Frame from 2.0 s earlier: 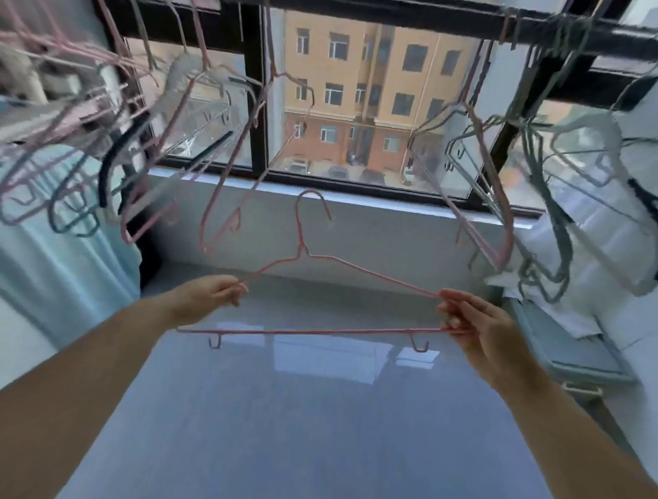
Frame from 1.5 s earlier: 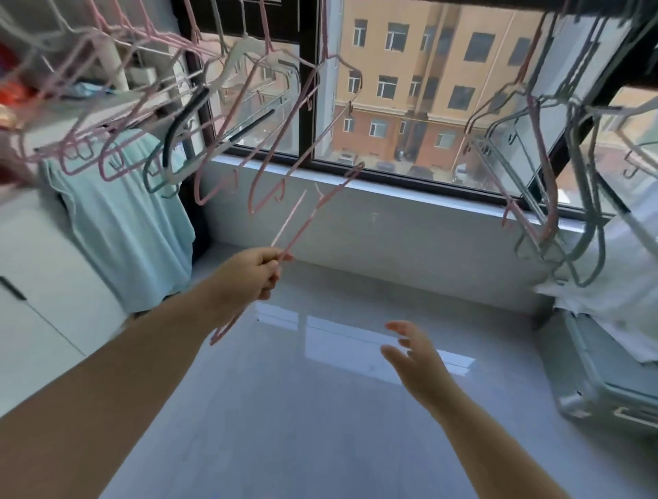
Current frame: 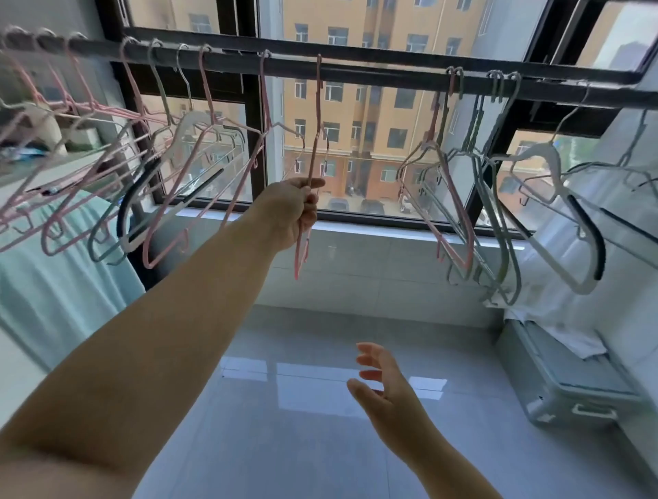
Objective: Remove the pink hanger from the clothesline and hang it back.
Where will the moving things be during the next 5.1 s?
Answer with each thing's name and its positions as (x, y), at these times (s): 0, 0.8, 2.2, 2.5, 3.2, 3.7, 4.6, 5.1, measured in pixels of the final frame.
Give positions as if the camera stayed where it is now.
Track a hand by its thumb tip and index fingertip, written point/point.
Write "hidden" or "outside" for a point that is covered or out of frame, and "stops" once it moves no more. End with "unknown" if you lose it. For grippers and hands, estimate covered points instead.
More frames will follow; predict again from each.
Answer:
pink wire hanger: (440, 206) (442, 198) (350, 336) (364, 372) (398, 352) (377, 190) (358, 203) (346, 213)
left hand: (304, 194)/(327, 188) (508, 245)/(473, 239) (282, 323)/(295, 340) (237, 371)/(248, 401) (323, 364)/(326, 359) (292, 336)/(297, 331) (365, 328)/(368, 319) (477, 275)/(451, 234)
right hand: (348, 375)/(356, 344) (401, 400)/(406, 372) (437, 403)/(434, 377) (458, 384)/(458, 366) (425, 380)/(403, 369) (378, 226)/(357, 209) (352, 211)/(345, 215) (504, 293)/(501, 262)

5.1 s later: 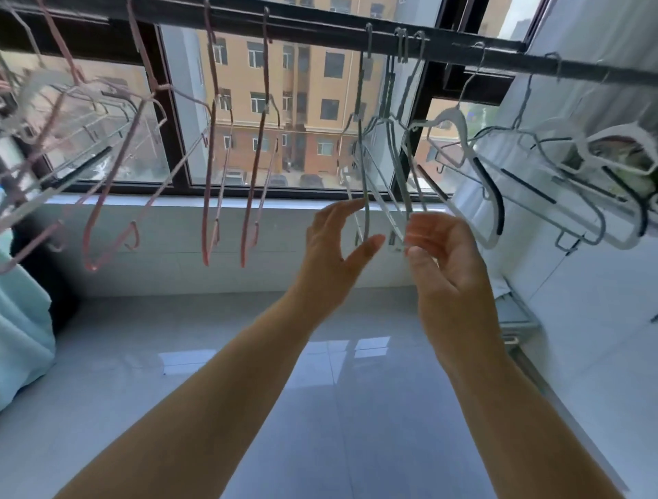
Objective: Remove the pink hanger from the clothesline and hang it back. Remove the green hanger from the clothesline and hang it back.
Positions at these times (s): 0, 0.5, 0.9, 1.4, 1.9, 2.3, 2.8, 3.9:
green wire hanger: (360, 185) (352, 161) (329, 177) (303, 324) (266, 347) (309, 347) (331, 278) (302, 187)
left hand: (387, 235)/(364, 197) (334, 151)/(354, 161) (305, 95)/(319, 105) (243, 291)/(268, 296) (79, 389)/(105, 392) (203, 382)/(188, 390) (270, 335)/(272, 327) (314, 321)/(319, 314)
right hand: (408, 249)/(404, 220) (408, 299)/(404, 267) (395, 314)/(397, 289) (381, 344)/(374, 318) (378, 358)/(381, 378) (388, 355)/(368, 366) (361, 328)/(340, 325) (300, 213)/(303, 195)

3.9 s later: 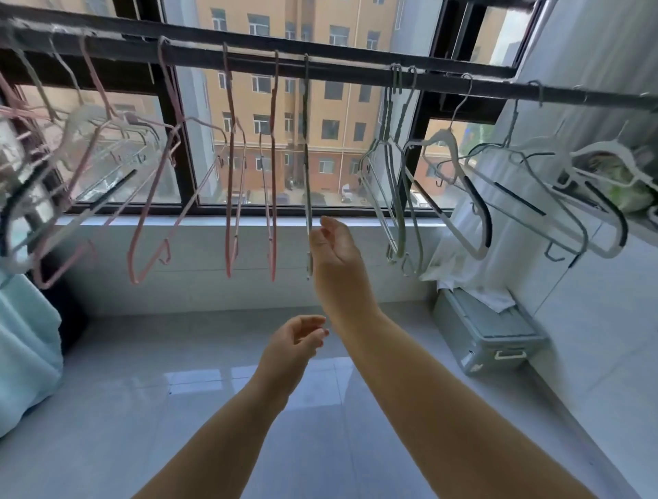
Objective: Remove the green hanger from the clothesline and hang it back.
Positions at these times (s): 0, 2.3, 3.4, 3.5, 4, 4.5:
green wire hanger: (308, 206) (298, 214) stops
green wire hanger: (382, 201) (348, 210) (309, 373) (311, 376) (352, 359) (348, 206)
left hand: (324, 331)/(328, 325) (328, 177)/(332, 174) (157, 401)/(184, 391) (179, 402)/(166, 411) (303, 365)/(293, 351) (266, 341)/(264, 330)
right hand: (311, 230)/(313, 214) (435, 329)/(426, 306) (412, 368)/(413, 387) (409, 365)/(406, 381) (377, 389)/(357, 385) (336, 236)/(323, 234)

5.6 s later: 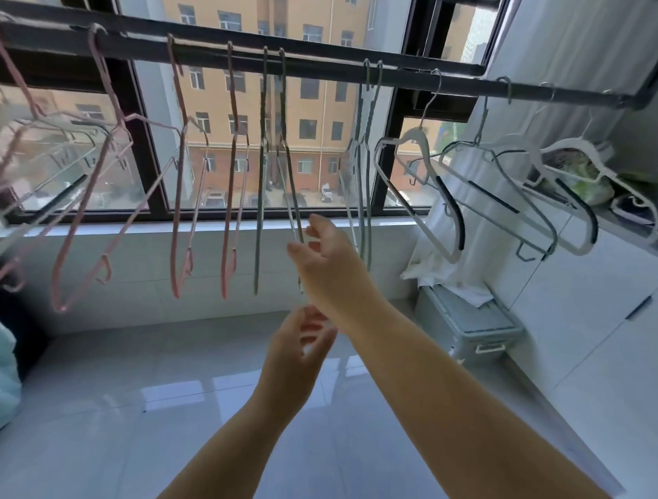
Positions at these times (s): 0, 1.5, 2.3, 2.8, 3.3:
green wire hanger: (290, 211) (277, 218) stops
green wire hanger: (355, 201) (333, 229) (344, 382) (356, 393) (400, 369)
left hand: (338, 324)/(333, 310) (333, 207)/(339, 205) (197, 414)/(230, 402) (205, 417)/(216, 417) (262, 392)/(257, 400)
right hand: (290, 236)/(298, 218) (440, 336)/(438, 320) (442, 382)/(441, 367) (489, 352)/(490, 392) (433, 382)/(442, 412)

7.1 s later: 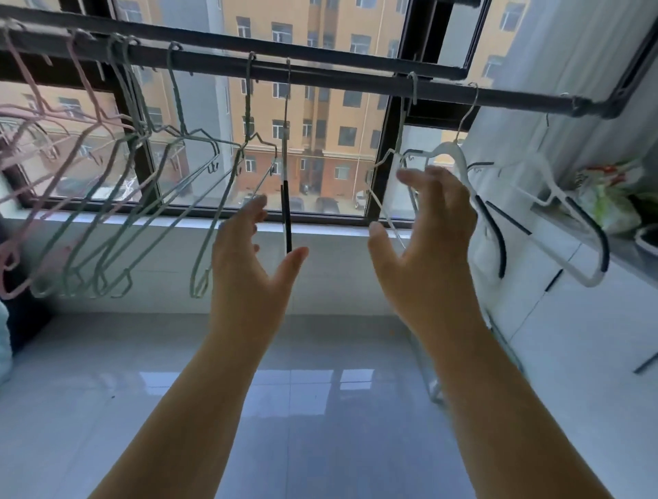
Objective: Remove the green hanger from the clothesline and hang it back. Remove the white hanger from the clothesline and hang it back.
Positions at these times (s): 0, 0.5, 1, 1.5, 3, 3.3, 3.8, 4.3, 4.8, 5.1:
green wire hanger: (403, 201) (403, 196) (349, 241) (340, 331) (350, 193) (343, 204) (342, 213) (341, 211) (340, 217) (340, 217)
white hanger with black grips: (463, 206) (463, 206) (463, 206) (463, 206) (463, 206) (463, 206) (463, 206) (463, 206) (466, 210) (444, 196)
left hand: (304, 245)/(265, 194) (380, 277)/(360, 224) (344, 288)/(322, 238) (302, 307)/(316, 312) (360, 146)/(363, 138) (353, 164)/(355, 161) (353, 175)/(356, 169) (347, 175)/(344, 165) (487, 199)/(472, 189) (475, 216)/(474, 228)
right hand: (373, 220)/(396, 168) (428, 199)/(404, 226) (403, 220)/(384, 234) (467, 314)/(458, 326) (369, 224)/(349, 208) (356, 223)/(339, 212) (357, 232)/(342, 220) (348, 229)/(342, 209) (494, 246)/(485, 237) (480, 238)/(455, 234)

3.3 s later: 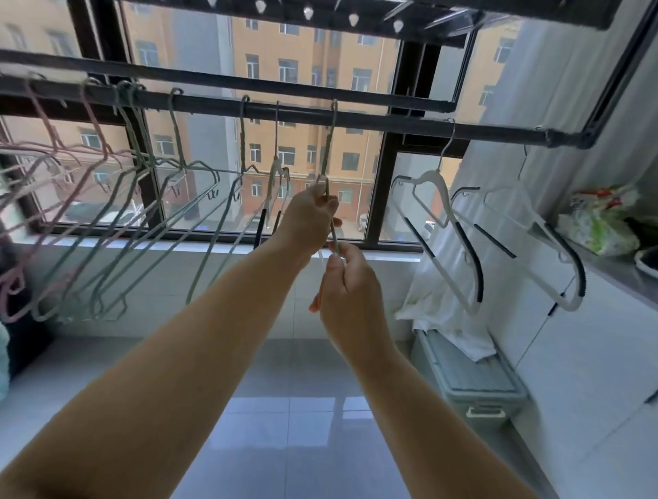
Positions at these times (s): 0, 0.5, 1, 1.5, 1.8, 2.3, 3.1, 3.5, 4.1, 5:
white hanger with black grips: (439, 237) (439, 237) (439, 237) (449, 236) (428, 223) (401, 234) stops
white hanger with black grips: (522, 242) (522, 242) (522, 242) (522, 242) (522, 242) (522, 242) (525, 229) (515, 219) (505, 310) (503, 293)
left hand: (335, 194)/(338, 191) (335, 205)/(339, 198) (330, 204)/(328, 195) (461, 228)/(449, 217) (454, 243)/(454, 254) (489, 233)/(471, 188) (537, 252)/(551, 240) (519, 261)/(503, 237) (434, 308)/(418, 289) (453, 317)/(465, 316)
right hand: (334, 251)/(319, 241) (334, 260)/(323, 248) (326, 258)/(323, 238) (472, 272)/(465, 264) (458, 264)/(433, 261) (576, 253)/(588, 237) (545, 257)/(529, 245) (541, 226)/(523, 221) (632, 309)/(607, 307) (580, 344)/(575, 322)

